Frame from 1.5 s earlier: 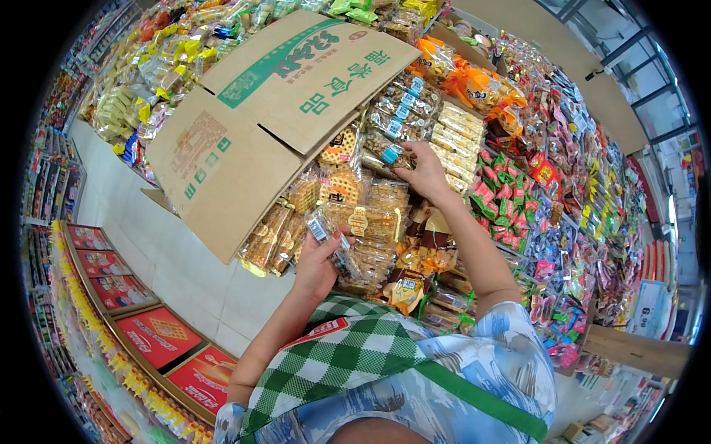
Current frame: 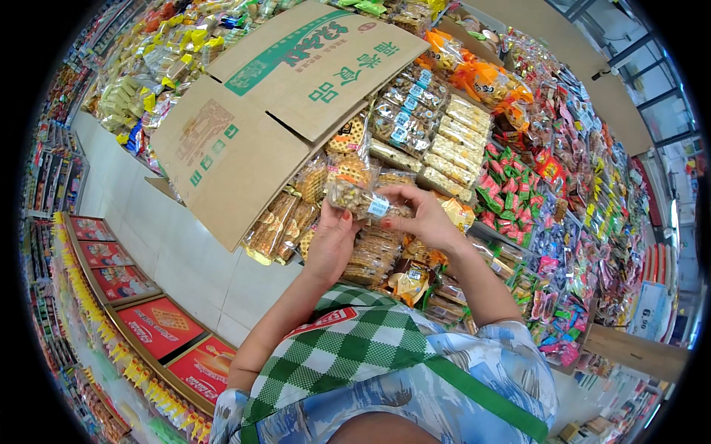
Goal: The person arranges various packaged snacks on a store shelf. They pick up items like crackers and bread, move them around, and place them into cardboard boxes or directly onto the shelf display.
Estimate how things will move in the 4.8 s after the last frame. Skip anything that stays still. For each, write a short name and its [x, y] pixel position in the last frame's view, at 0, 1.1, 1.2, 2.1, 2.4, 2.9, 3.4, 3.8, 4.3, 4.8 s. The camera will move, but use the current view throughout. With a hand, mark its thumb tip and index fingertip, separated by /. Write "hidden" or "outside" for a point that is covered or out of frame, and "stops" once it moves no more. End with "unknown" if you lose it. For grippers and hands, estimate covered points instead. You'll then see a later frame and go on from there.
flattened cardboard box: [270, 113] [270, 113] [270, 113] [281, 100] [280, 104] [282, 92] [271, 105] [275, 104] [279, 103] [295, 101]
clear nut bar pack with blue label: [360, 202] [391, 151] [390, 148] [396, 148] stops
orange snack bag: [517, 113] [517, 113] [517, 113] [517, 113] [517, 113] [507, 108] [522, 63] [525, 82] [525, 82] [507, 77]
left hand: [346, 210]/[346, 184] [331, 227]/[329, 205] [305, 231]/[296, 210] [212, 201]/[221, 188] [222, 209]/[227, 197] [211, 225]/[217, 214] [196, 242]/[204, 231] [197, 248]/[204, 239] [198, 243]/[204, 233] [210, 241]/[211, 228]
right hand: [384, 224]/[376, 197] [411, 161]/[410, 148] [406, 163]/[403, 153] [426, 226]/[425, 217] [494, 174]/[496, 165] [506, 123]/[518, 107] [520, 63]/[531, 63] [463, 49]/[471, 28] [478, 45]/[478, 29] [512, 93]/[520, 85]

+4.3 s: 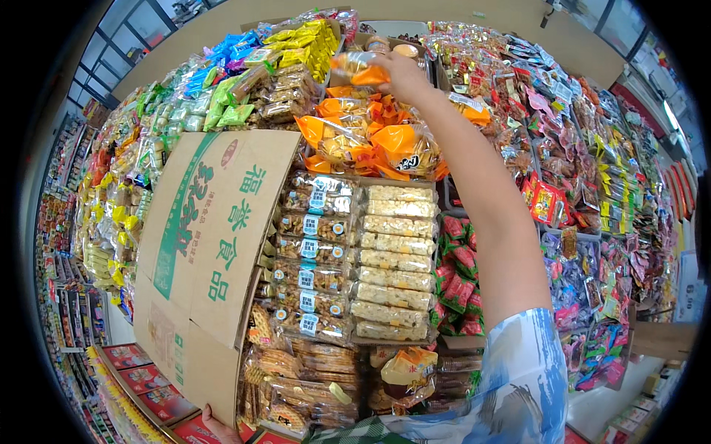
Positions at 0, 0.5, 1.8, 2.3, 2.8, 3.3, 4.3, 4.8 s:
flattened cardboard box: [208, 270] [216, 272] [176, 313] [87, 373] [130, 428] outside [277, 423] [264, 420]
orange snack bag: [468, 109] [440, 107] hidden hidden hidden hidden hidden hidden
orange snack bag: [361, 69] [358, 99] stops
brown and yellow cake packet: [408, 374] [408, 374] [408, 374] [402, 366] [377, 388] [383, 379] [368, 420] [368, 420]
left hand: [205, 405]/[207, 392] [210, 407]/[209, 393] [176, 411]/[172, 397] outside outside outside outside/[272, 443] outside/[267, 441]
right hand: [383, 84]/[372, 63] [460, 117]/[466, 101] [505, 322]/[505, 316] [401, 359]/[441, 337] [372, 373]/[414, 354] [388, 366]/[431, 346] outside [342, 442]/[335, 443]

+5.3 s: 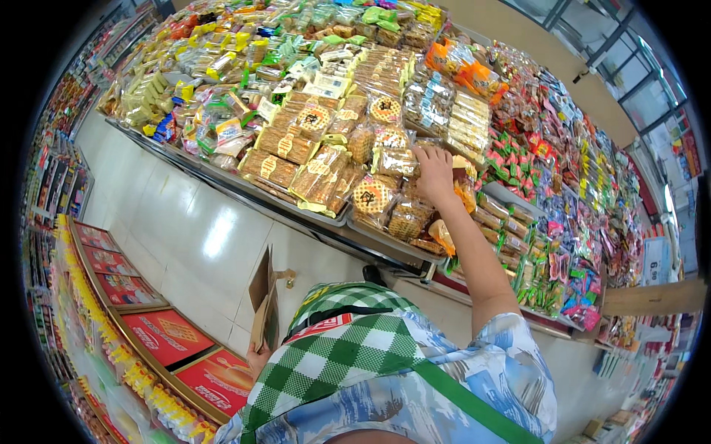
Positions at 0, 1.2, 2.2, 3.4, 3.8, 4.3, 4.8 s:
flattened cardboard box: [263, 300] [267, 333] [205, 301] [145, 227] [155, 206] [152, 217] [160, 204]
clear cracker pack with pale yellow ends: [402, 162] [370, 75] hidden hidden hidden hidden hidden
left hand: [262, 344]/[263, 342] [274, 383]/[272, 376] [202, 338]/[204, 335] [136, 250]/[139, 249] [138, 230]/[142, 229] [141, 230]/[144, 230] [146, 224]/[151, 226]
right hand: [425, 174]/[417, 148] [375, 93]/[377, 72] [182, 231]/[179, 224] [153, 163]/[154, 157] [134, 158]/[135, 152] [138, 151]/[140, 147] [174, 114]/[175, 101]

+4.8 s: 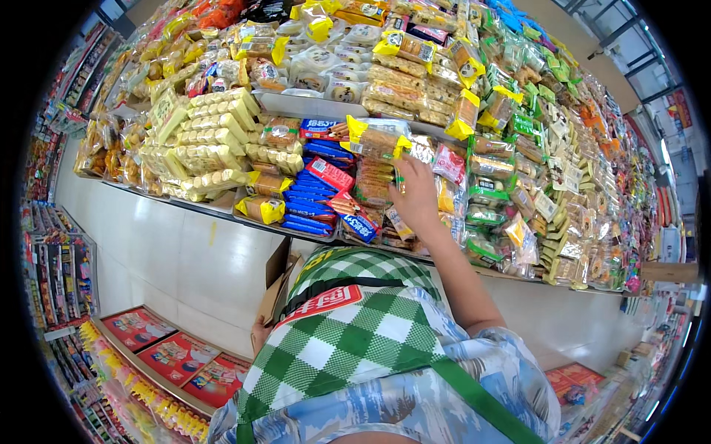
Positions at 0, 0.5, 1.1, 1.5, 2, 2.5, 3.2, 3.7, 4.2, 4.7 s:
flattened cardboard box: [277, 280] [289, 275] [300, 265] [292, 280] [294, 278] [287, 282] [170, 316] [44, 288] [184, 8] [321, 19]
cake pack with bright yellow ends: [375, 140] [376, 139] [503, 162] [458, 174] [412, 167] [402, 155] [399, 151] [395, 149] [393, 157] [391, 156]
left hand: [271, 315]/[275, 311] [273, 320]/[277, 317] [272, 317]/[274, 315] [271, 326]/[273, 322] [275, 320]/[277, 316] [273, 317]/[274, 314] [170, 361]/[160, 363] [64, 332]/[58, 341] [136, 92]/[120, 93] [219, 116]/[197, 113]
right hand: [392, 187]/[396, 163] [387, 158]/[392, 132] [524, 171]/[514, 163] [482, 169]/[465, 170] [440, 158]/[414, 168] [408, 175]/[419, 157] [417, 163]/[418, 160] [412, 164]/[414, 161] [407, 172]/[411, 167] [399, 169]/[404, 166]

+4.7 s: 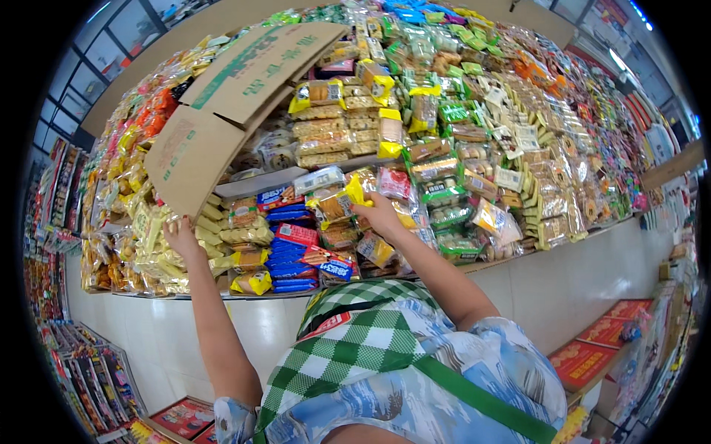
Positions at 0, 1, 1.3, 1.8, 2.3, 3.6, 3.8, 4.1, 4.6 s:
cake pack with bright yellow ends: [339, 200] [325, 242] [377, 239] [437, 221] [391, 240] [411, 264] [417, 265] [427, 267] [423, 263]
left hand: [187, 219]/[169, 221] [318, 250]/[311, 243] [373, 248]/[366, 232] [397, 257]/[391, 224] [382, 253]/[379, 236] [402, 273]/[400, 259] [408, 274]/[405, 256] [419, 275]/[418, 264] [417, 270]/[414, 267]
right hand: [350, 209]/[356, 203] [418, 207]/[418, 194] [394, 240]/[396, 224] [450, 217]/[452, 203] [483, 210]/[503, 197] [497, 219]/[509, 219] [496, 221]/[507, 224] [502, 222]/[510, 228] [504, 219]/[510, 228]

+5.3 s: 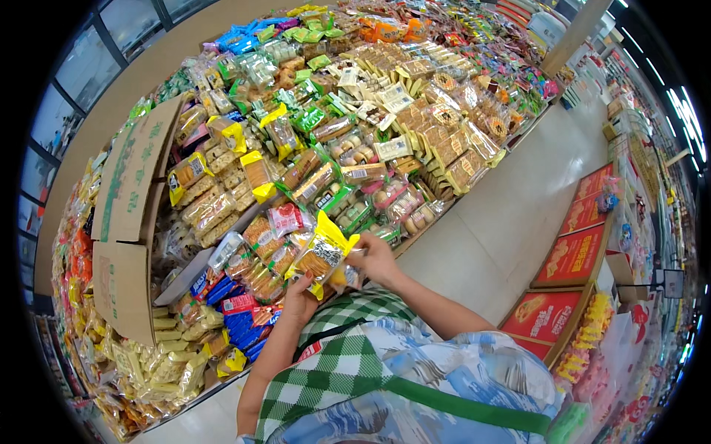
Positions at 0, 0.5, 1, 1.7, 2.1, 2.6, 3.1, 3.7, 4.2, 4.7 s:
cake pack with bright yellow ends: [321, 254] [321, 265] [317, 272] [322, 299] [325, 323] [330, 285] [337, 270] [329, 288] stops
clear bread packet with orange label: [344, 270] [341, 286] [339, 286] [350, 308] [361, 329] [371, 272] [381, 251] [371, 264] [369, 268] [365, 266]
cream-white snack packet: [392, 149] [392, 149] [396, 134] [368, 120] [389, 122] [388, 96] [386, 103] [372, 109] [389, 106] [389, 106]
left hand: [307, 272]/[315, 258] [305, 280]/[315, 269] [304, 287]/[316, 276] [315, 320]/[318, 302] [325, 343]/[323, 322] [330, 306]/[330, 283] [341, 288]/[339, 269] [337, 310]/[329, 287] [339, 314]/[331, 292] [339, 313]/[331, 294]
right hand: [345, 257]/[355, 250] [379, 182]/[378, 173] [397, 150]/[391, 143] [364, 119]/[377, 112] [392, 122]/[400, 111] [391, 90]/[394, 84] [399, 106]/[398, 102] [361, 97]/[354, 96] [365, 72]/[354, 72] [348, 77]/[337, 76]

